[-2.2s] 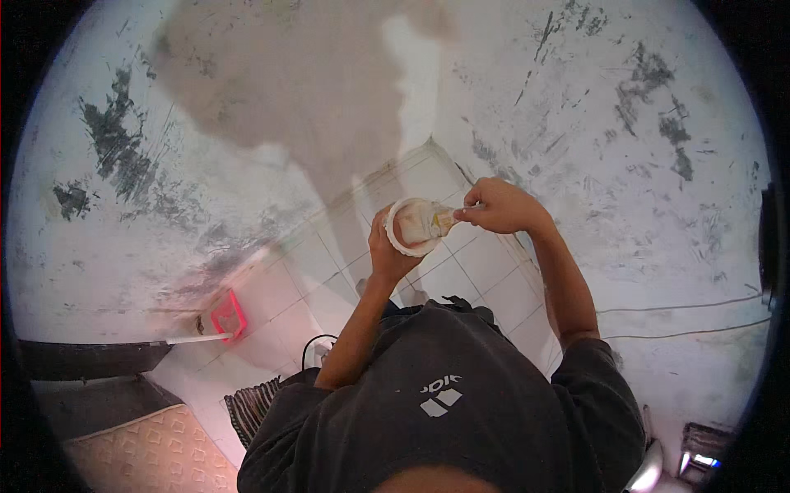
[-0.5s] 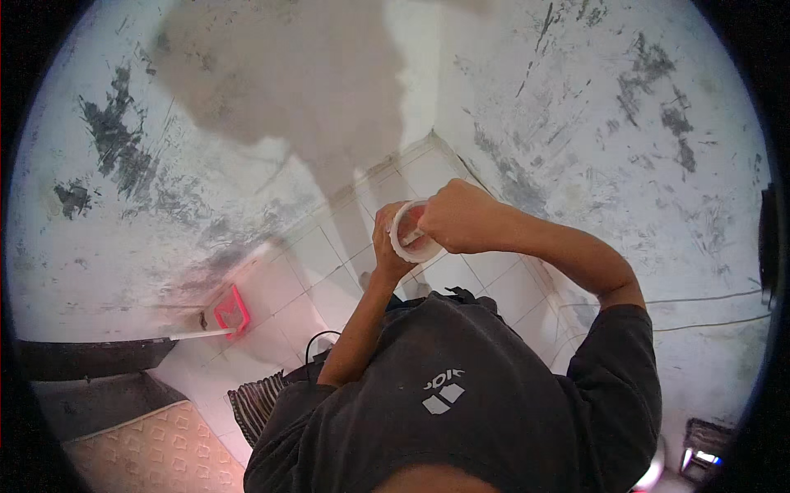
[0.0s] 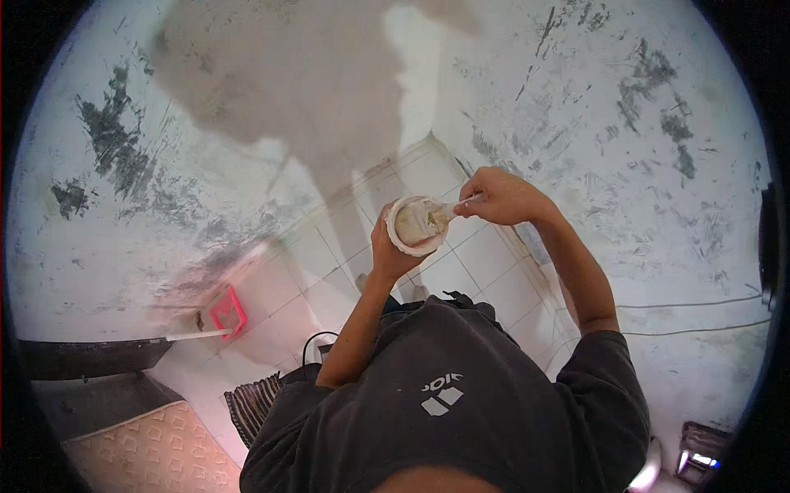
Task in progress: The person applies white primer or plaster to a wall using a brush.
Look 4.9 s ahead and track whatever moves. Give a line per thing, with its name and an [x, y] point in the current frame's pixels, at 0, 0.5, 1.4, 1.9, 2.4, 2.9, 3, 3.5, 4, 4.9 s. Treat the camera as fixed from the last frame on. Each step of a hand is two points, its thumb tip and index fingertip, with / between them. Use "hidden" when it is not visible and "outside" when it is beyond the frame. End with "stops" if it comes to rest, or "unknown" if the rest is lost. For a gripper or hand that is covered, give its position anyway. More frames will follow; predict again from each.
small white paint tub: [416, 227] [401, 217] [396, 222] [397, 212] [386, 207] [291, 182] [273, 170] [222, 149] [223, 146] [234, 133]
paintbrush: [442, 213] [419, 214] [410, 211] [404, 209] [398, 200] [315, 158] [292, 134] outside [272, 57] outside
left hand: [442, 235]/[419, 205] [430, 229]/[397, 199] [423, 229]/[401, 194] [418, 221]/[395, 191] [408, 221]/[381, 191] [315, 183]/[292, 171] [293, 173]/[271, 162] [239, 153]/[223, 144] [239, 147]/[224, 140] [252, 134]/[237, 127]
right hand: [459, 210]/[474, 213] [431, 214]/[448, 227] [425, 230]/[428, 223] [439, 207]/[437, 202] [423, 207]/[422, 199] [338, 155]/[340, 166] [310, 134]/[309, 142] outside [291, 60]/[287, 53] outside

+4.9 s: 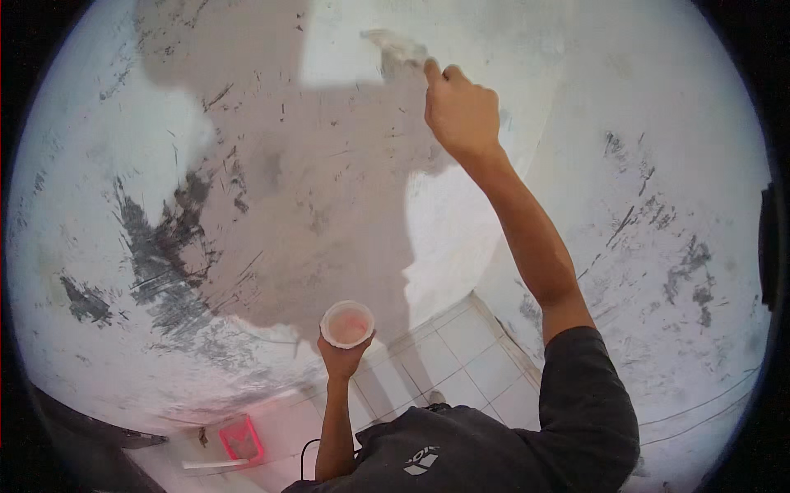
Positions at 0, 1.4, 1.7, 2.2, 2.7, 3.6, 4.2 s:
small white paint tub: [347, 324] [364, 322] [360, 326] [363, 326] [363, 319] [375, 318] [380, 314]
paintbrush: [409, 54] [427, 74] [413, 170] [417, 180] [440, 76] [432, 174] [452, 124]
left hand: [374, 333]/[348, 316] [390, 333]/[364, 315] [387, 336]/[362, 318] [389, 335]/[364, 317] [388, 329]/[364, 312] [401, 328]/[376, 311] [406, 323]/[379, 306]
right hand: [437, 96]/[434, 76] [448, 115]/[447, 100] [427, 194]/[429, 192] [438, 194]/[438, 195] [460, 110]/[459, 104] [452, 192]/[450, 188] [467, 158]/[467, 136]

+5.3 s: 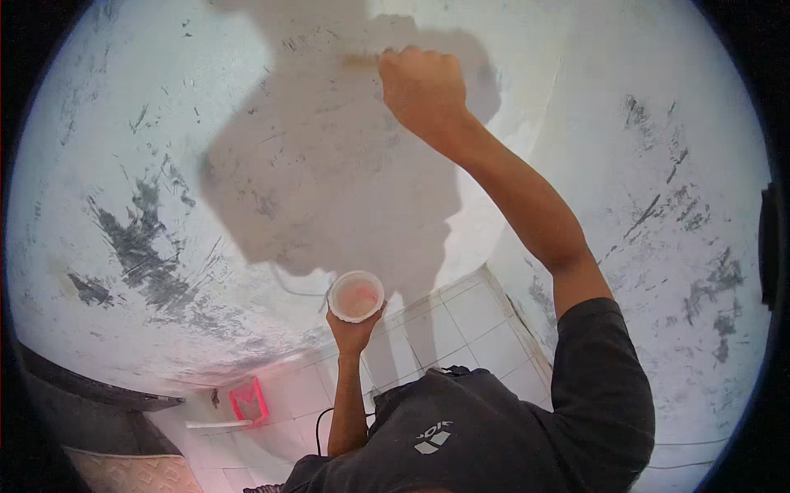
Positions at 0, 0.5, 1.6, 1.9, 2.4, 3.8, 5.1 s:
small white paint tub: [355, 296] [346, 309] [296, 355] [306, 349] [308, 350] [309, 348] [314, 352]
paintbrush: [368, 60] [366, 111] outside [307, 59] [309, 74] [317, 72] [337, 129]
left hand: [385, 305]/[357, 287] [371, 317]/[343, 300] [323, 365]/[298, 347] [331, 361]/[306, 340] [336, 361]/[310, 341] [334, 362]/[309, 339] [339, 366]/[316, 346]
right hand: [402, 77]/[399, 78] [379, 154]/[379, 152] outside [326, 95]/[330, 97] [344, 79]/[344, 77] [349, 66]/[343, 62] [367, 121]/[364, 119]

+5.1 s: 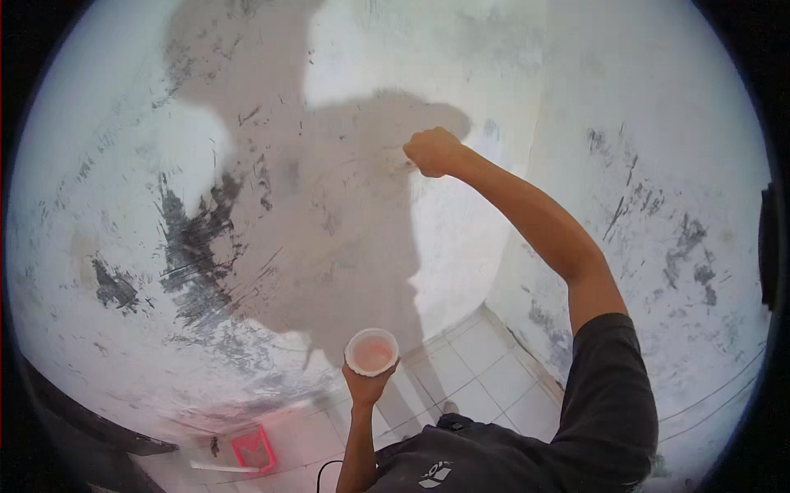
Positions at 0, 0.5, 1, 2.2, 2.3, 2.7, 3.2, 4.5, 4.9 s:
small white paint tub: [372, 351] [364, 353] [364, 354] [364, 371] [362, 370] [367, 361] [383, 362] [368, 364] [371, 366]
paintbrush: [401, 160] [383, 25] [387, 18] [392, 361] [388, 361] [386, 362] [395, 364] [373, 357] [368, 364]
left hand: [398, 361]/[372, 346] [392, 360]/[365, 346] [392, 361]/[365, 346] [386, 377]/[350, 357] [385, 374]/[348, 355] [390, 366]/[353, 348] [404, 370]/[372, 348] [390, 364]/[357, 347] [388, 364]/[363, 349]
right hand: [425, 155]/[420, 154] [407, 20]/[406, 20] [406, 43]/[405, 44] [422, 365]/[419, 356] [419, 366]/[417, 355] [423, 367]/[415, 352] [426, 366]/[423, 359] [400, 367]/[402, 364] [391, 371]/[393, 367]

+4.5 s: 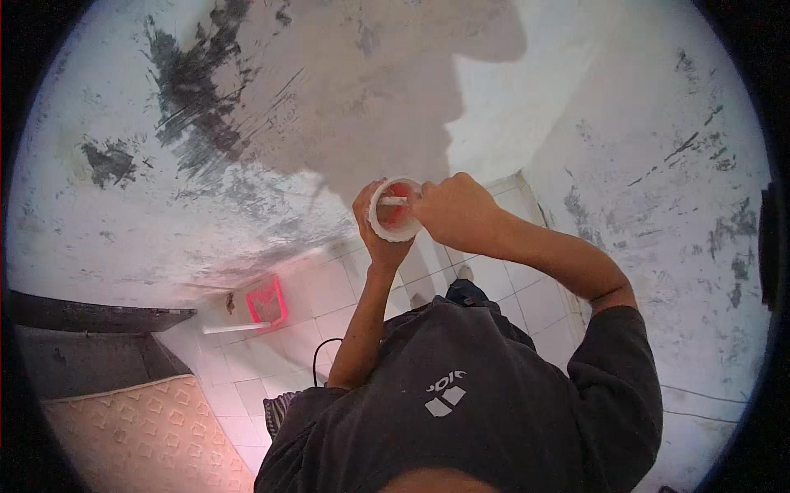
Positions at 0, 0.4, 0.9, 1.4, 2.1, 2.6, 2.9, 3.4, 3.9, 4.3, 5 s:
small white paint tub: [394, 210] [398, 212] [405, 211] [428, 186] [466, 163] [475, 161] [475, 164] [486, 168] [485, 174] [490, 164] [479, 174]
paintbrush: [401, 201] [395, 209] [406, 214] [428, 195] [479, 164] [487, 153] [493, 160] [500, 169] [510, 164] hidden hidden
left hand: [420, 212]/[383, 187] [417, 212]/[391, 190] [424, 214]/[399, 190] [451, 194]/[427, 163] [480, 164]/[463, 142] [491, 166]/[463, 140] [489, 164]/[475, 143] [495, 171]/[488, 148] [506, 191]/[482, 154] [504, 187]/[491, 152] [497, 189]/[496, 150]
right hand: [432, 217]/[435, 215] [421, 221]/[423, 217] [438, 230]/[439, 226] [452, 210]/[450, 203] [486, 168]/[488, 171] [506, 186]/[503, 178] [490, 182]/[492, 180] [497, 168]/[497, 173] [534, 183]/[539, 182] [509, 198]/[510, 197] [514, 185]/[515, 184]

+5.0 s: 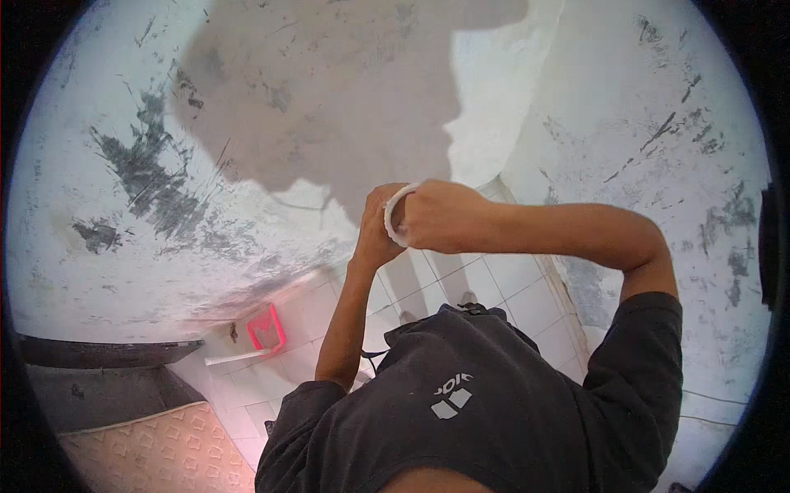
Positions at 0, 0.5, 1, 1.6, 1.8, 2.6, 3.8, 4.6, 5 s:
small white paint tub: [397, 216] [396, 213] [397, 207] [407, 208] [388, 198] [367, 186] [361, 198] [368, 205] hidden
paintbrush: hidden hidden [396, 209] [422, 200] [425, 170] hidden hidden outside hidden
left hand: [422, 226]/[410, 189] [423, 223]/[408, 185] [418, 206]/[397, 183] [421, 216]/[398, 192] [418, 208]/[385, 185] [395, 194]/[364, 180] [390, 205]/[358, 193] [397, 215]/[365, 200] unknown
right hand: [427, 226]/[429, 224] [427, 221]/[430, 219] [430, 209]/[428, 208] [430, 200]/[431, 198] [449, 164]/[449, 172] unknown

